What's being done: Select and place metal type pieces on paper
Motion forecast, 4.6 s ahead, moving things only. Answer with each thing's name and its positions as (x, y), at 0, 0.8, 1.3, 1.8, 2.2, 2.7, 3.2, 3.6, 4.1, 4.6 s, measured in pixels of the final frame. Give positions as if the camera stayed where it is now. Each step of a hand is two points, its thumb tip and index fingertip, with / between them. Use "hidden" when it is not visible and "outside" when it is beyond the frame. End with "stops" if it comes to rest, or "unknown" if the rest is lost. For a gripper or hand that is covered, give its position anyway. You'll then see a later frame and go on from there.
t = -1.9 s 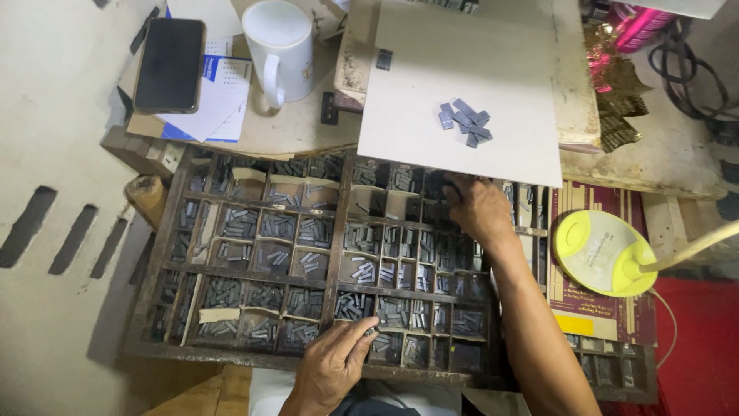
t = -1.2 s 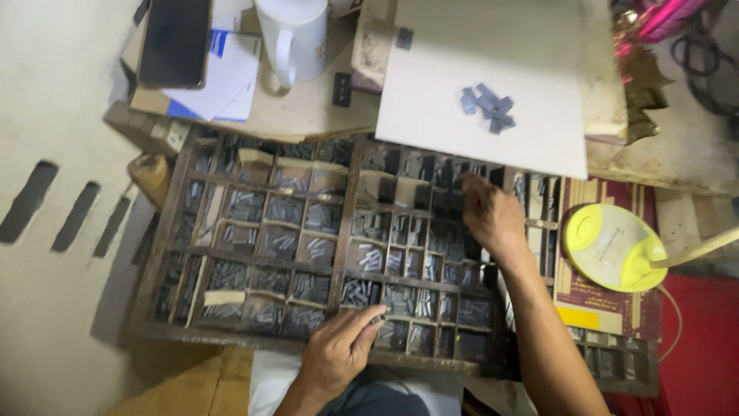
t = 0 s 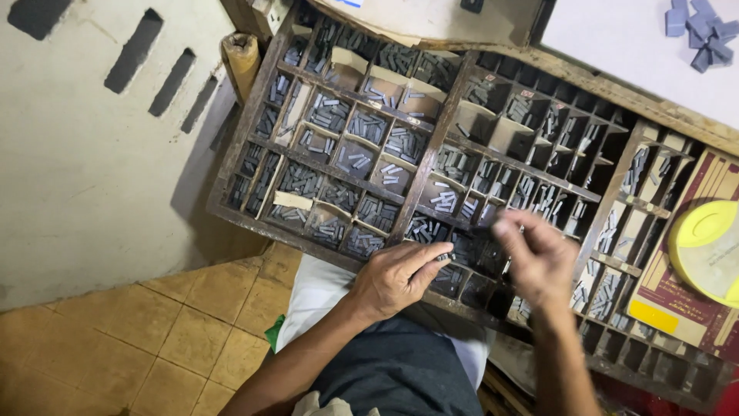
thin metal type piece: (498, 217) (458, 255) hidden hidden hidden hidden hidden hidden hidden hidden
left hand: (444, 260)/(454, 245) (450, 260)/(461, 245) (446, 267)/(454, 247) (448, 273)/(455, 250) stops
right hand: (486, 226)/(493, 216) (455, 258)/(469, 237) (588, 178)/(590, 168) (589, 205)/(607, 189) (592, 207)/(597, 196) (579, 207)/(586, 192) (584, 165)/(589, 153) (556, 232)/(556, 219) (547, 226)/(552, 216) (546, 207)/(550, 195)

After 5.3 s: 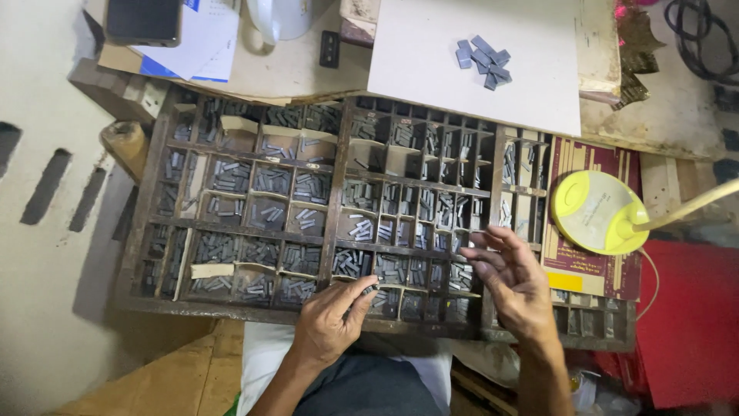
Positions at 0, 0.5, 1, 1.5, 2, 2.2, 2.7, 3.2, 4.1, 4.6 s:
right hand: (483, 270)/(490, 228) (470, 219)/(468, 205) (480, 206)/(471, 192) (461, 201)/(457, 192) (482, 251)/(484, 211) (476, 267)/(512, 216) (464, 264)/(488, 220) (479, 134)/(484, 119) (376, 289)/(371, 272) (372, 290)/(368, 277)

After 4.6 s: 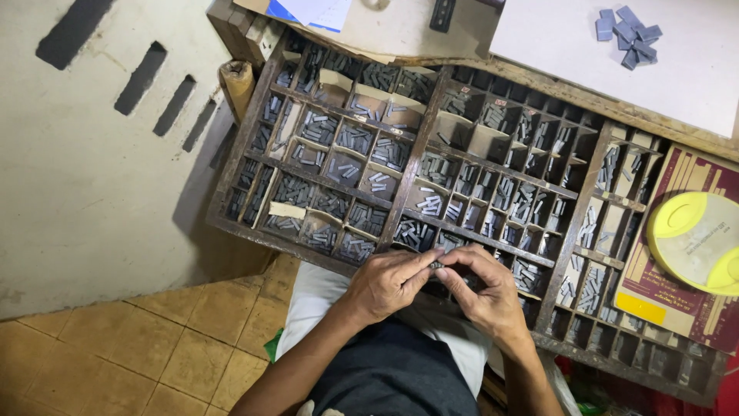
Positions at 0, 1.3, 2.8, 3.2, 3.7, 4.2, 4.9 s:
small row of metal type pieces: (435, 265) hidden (490, 253) (488, 253) (489, 256) (471, 274) (435, 275)
left hand: (430, 269)/(439, 248) (304, 67)/(303, 81) (308, 63)/(306, 70) (319, 68)/(314, 80) (322, 65)/(318, 61) (429, 253)/(440, 238) (433, 280)/(442, 260)

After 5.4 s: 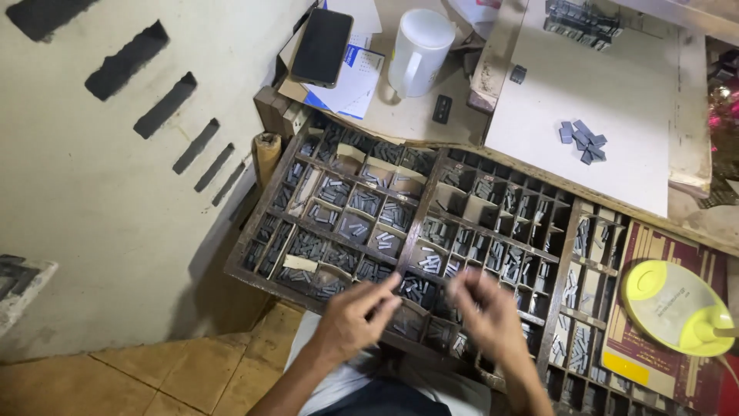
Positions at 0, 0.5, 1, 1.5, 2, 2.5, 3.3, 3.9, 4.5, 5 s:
small row of metal type pieces: (393, 291) (392, 290) (394, 290) (398, 289) (401, 287) (404, 286) (411, 306) (409, 302) (406, 301) (392, 279)
small dark block of metal type: (517, 74) (517, 74) (517, 74) (517, 74) (520, 68) (411, 288) hidden hidden hidden hidden
left hand: (398, 307)/(401, 280) (396, 298)/(397, 277) (400, 290)/(396, 290) (393, 298)/(395, 300) (390, 282)/(395, 289) (394, 305)/(401, 281) (407, 312)/(411, 297) (407, 307)/(409, 294) (402, 304)/(407, 293) (393, 291)/(397, 279)
right hand: (452, 289)/(446, 290) (459, 243)/(478, 215) (448, 278)/(462, 255) (500, 255)/(498, 240) (512, 70)/(512, 89) (410, 295)/(418, 302) (414, 319)/(414, 302) (413, 312)/(411, 296) (412, 311)/(412, 299) (469, 306)/(464, 300)

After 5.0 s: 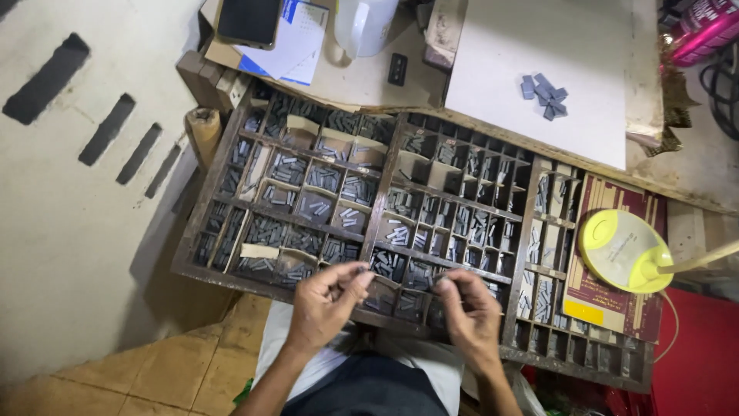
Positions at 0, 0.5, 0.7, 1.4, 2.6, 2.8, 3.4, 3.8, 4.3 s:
small row of metal type pieces: (364, 269) (360, 273) (350, 268) (359, 274) (343, 264) (350, 266) (364, 276) stops
left hand: (366, 282)/(369, 267) (363, 279)/(365, 264) (357, 273)/(360, 259) (363, 281)/(364, 266) (343, 263)/(346, 250) (353, 269)/(355, 255) (359, 277)/(364, 268) stops
right hand: (446, 287)/(441, 281) (453, 245)/(453, 237) (439, 218)/(443, 210) (411, 288)/(425, 267) (344, 181)/(343, 167) (374, 245)/(368, 236) (367, 278)/(367, 272) (373, 275)/(369, 270) (382, 268)/(381, 262)

